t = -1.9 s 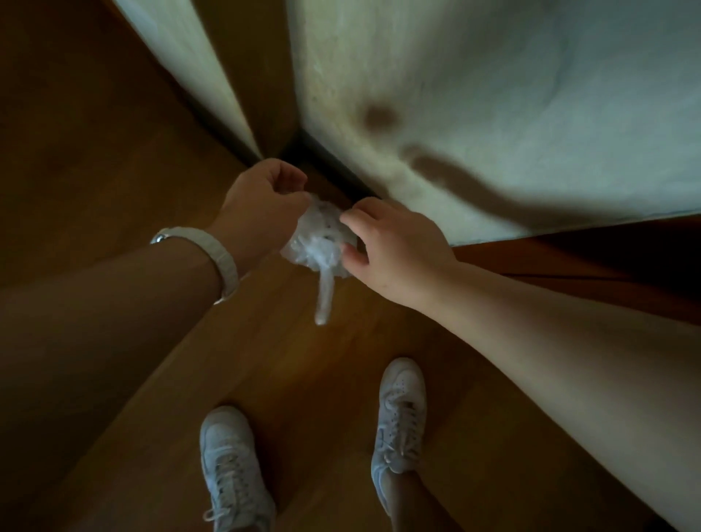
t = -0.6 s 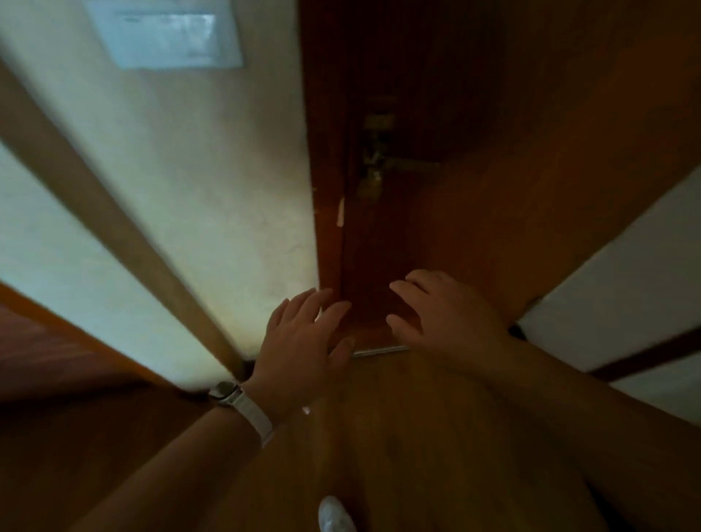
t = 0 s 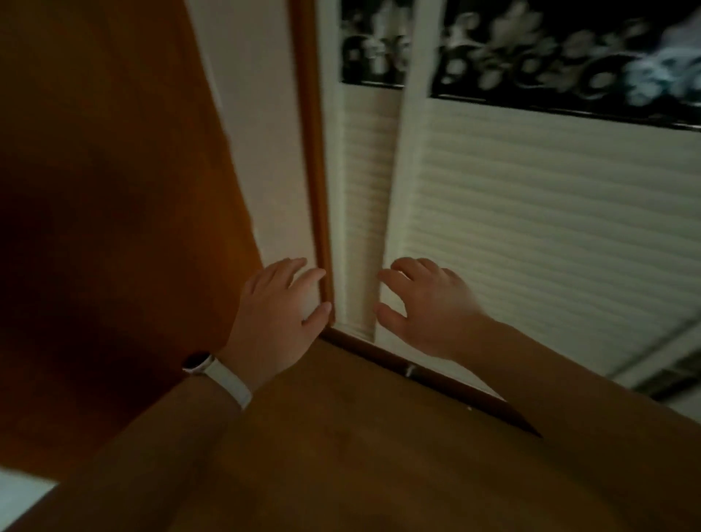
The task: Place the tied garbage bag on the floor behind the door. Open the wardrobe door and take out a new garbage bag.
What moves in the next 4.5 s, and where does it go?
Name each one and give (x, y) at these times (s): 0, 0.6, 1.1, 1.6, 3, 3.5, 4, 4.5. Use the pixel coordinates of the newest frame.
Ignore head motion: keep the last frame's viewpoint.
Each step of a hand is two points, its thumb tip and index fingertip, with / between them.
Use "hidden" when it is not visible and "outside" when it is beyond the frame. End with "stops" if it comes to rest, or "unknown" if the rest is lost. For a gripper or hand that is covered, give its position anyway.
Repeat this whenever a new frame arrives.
left hand: (327, 303)/(321, 272) outside outside outside unknown
right hand: (373, 304)/(378, 272) outside outside outside unknown

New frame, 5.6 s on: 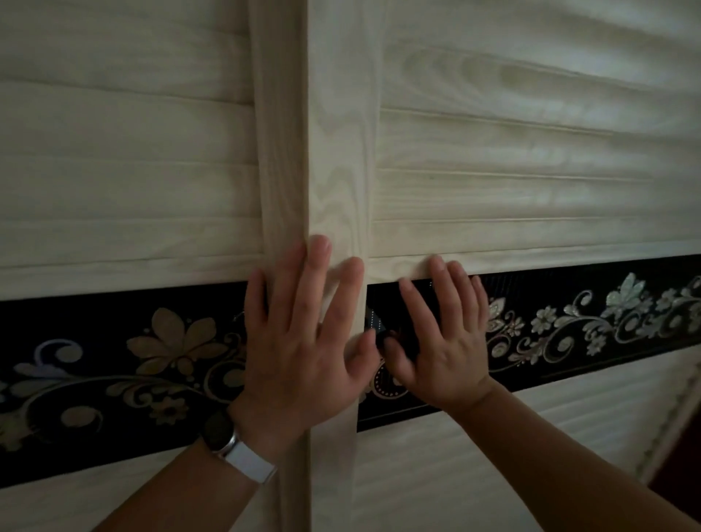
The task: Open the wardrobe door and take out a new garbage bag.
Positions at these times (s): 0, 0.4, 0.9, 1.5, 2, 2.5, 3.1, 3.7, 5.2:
white sliding wardrobe door with black floral band: (515, 263) (522, 266) (578, 260) (679, 261) (667, 257) (646, 379) stops
blue plastic garbage bag: hidden hidden hidden (432, 341) (432, 341) (432, 341) (432, 341) (405, 354) outside
left hand: (369, 322)/(349, 254) (405, 316)/(390, 252) (512, 304)/(508, 246) (628, 287)/(634, 236) (631, 288)/(643, 237) (584, 332)/(590, 290) (426, 431)/(412, 412) (408, 435)/(401, 442) outside
right hand: (385, 328)/(407, 272) (418, 323)/(440, 268) (509, 310)/(535, 262) (618, 293)/(636, 254) (627, 294)/(648, 255) (646, 310)/(641, 285) (499, 423)/(490, 400) (474, 442)/(470, 426) outside

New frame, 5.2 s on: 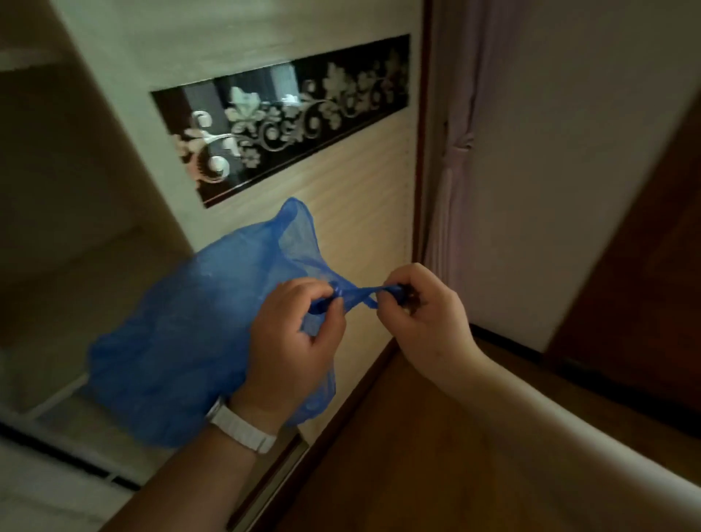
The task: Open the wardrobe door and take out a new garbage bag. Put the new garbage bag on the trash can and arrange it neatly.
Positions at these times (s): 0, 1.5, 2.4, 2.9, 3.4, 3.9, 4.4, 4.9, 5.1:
blue plastic garbage bag: (214, 324) outside hidden hidden hidden hidden hidden hidden hidden
left hand: (337, 296)/(331, 292) outside outside unknown
right hand: (378, 294)/(381, 294) outside unknown

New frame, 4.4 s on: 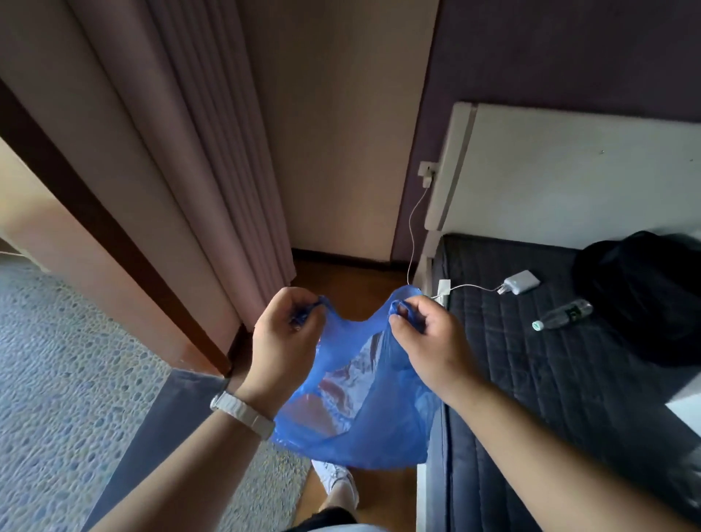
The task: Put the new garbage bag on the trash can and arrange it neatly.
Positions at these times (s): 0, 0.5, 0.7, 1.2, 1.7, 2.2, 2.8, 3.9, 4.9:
blue plastic garbage bag: (356, 393) (296, 251) (267, 234) (244, 239) (280, 276) (327, 321) (376, 328) (306, 321) (301, 361)
left hand: (315, 311)/(318, 308) (260, 213)/(257, 206) (226, 217)/(225, 210) (216, 246)/(214, 242) (248, 286)/(247, 281) (302, 326)/(304, 322) (338, 325)/(340, 321) (285, 322)/(284, 322) (285, 359)/(284, 358)
right hand: (392, 315)/(401, 331) (315, 207)/(324, 214) (278, 199)/(285, 203) (253, 212)/(258, 211) (265, 257)/(266, 257) (314, 300)/(316, 300) (349, 297)/(352, 299) (293, 322)/(285, 319) (310, 369)/(286, 360)

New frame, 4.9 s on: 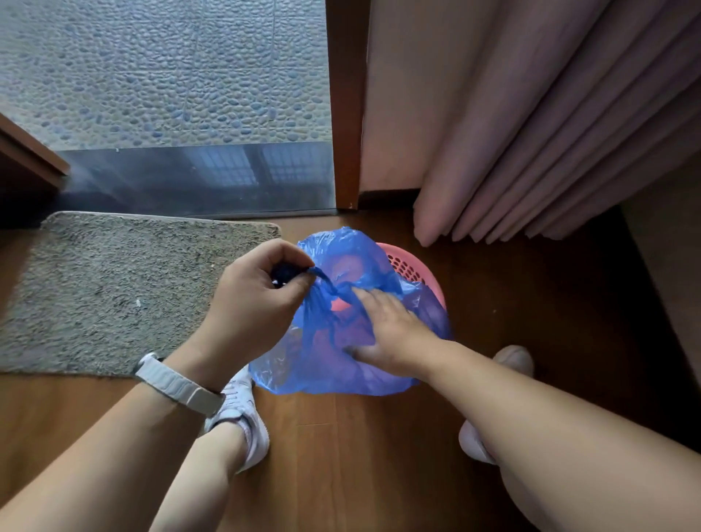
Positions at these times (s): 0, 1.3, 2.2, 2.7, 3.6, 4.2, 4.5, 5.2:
blue plastic garbage bag: (342, 320) (320, 312) (322, 323) (345, 333) (375, 357) (363, 329) (376, 343) (342, 334)
left hand: (312, 275)/(312, 271) (279, 278)/(289, 273) (292, 261)/(302, 254) (321, 284)/(329, 279) (397, 305)/(399, 295) (292, 303)/(293, 290) (360, 343)/(364, 327) (316, 333)/(308, 315)
right hand: (343, 348)/(353, 283) (369, 306)/(353, 251) (370, 307)/(371, 296) (386, 307)/(379, 301) (393, 319)/(392, 302) (456, 337)/(445, 325) (422, 357)/(424, 358) (350, 383)/(344, 358)

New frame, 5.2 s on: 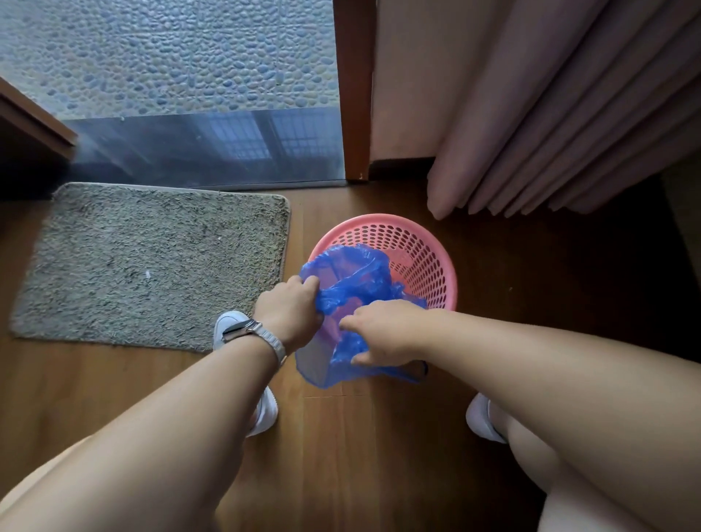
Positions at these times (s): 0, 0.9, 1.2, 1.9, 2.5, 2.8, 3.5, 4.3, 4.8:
blue plastic garbage bag: (345, 309) (388, 290) (381, 296) (383, 290) (380, 299) (378, 305) (370, 285) (371, 280) (381, 270)
left hand: (318, 307)/(310, 289) (330, 296)/(352, 269) (307, 302)/(317, 282) (368, 346)/(376, 330) (320, 338)/(333, 348) (289, 354)/(317, 359) (322, 310)/(306, 300) (316, 244)/(322, 255) (328, 261)/(325, 266)
right hand: (351, 359)/(346, 334) (448, 323)/(433, 314) (457, 352)/(419, 339) (436, 360)/(434, 359) (455, 365)/(447, 363) (458, 366)/(438, 360) (434, 304)/(441, 288) (438, 287)/(441, 273) (445, 254)/(448, 249)

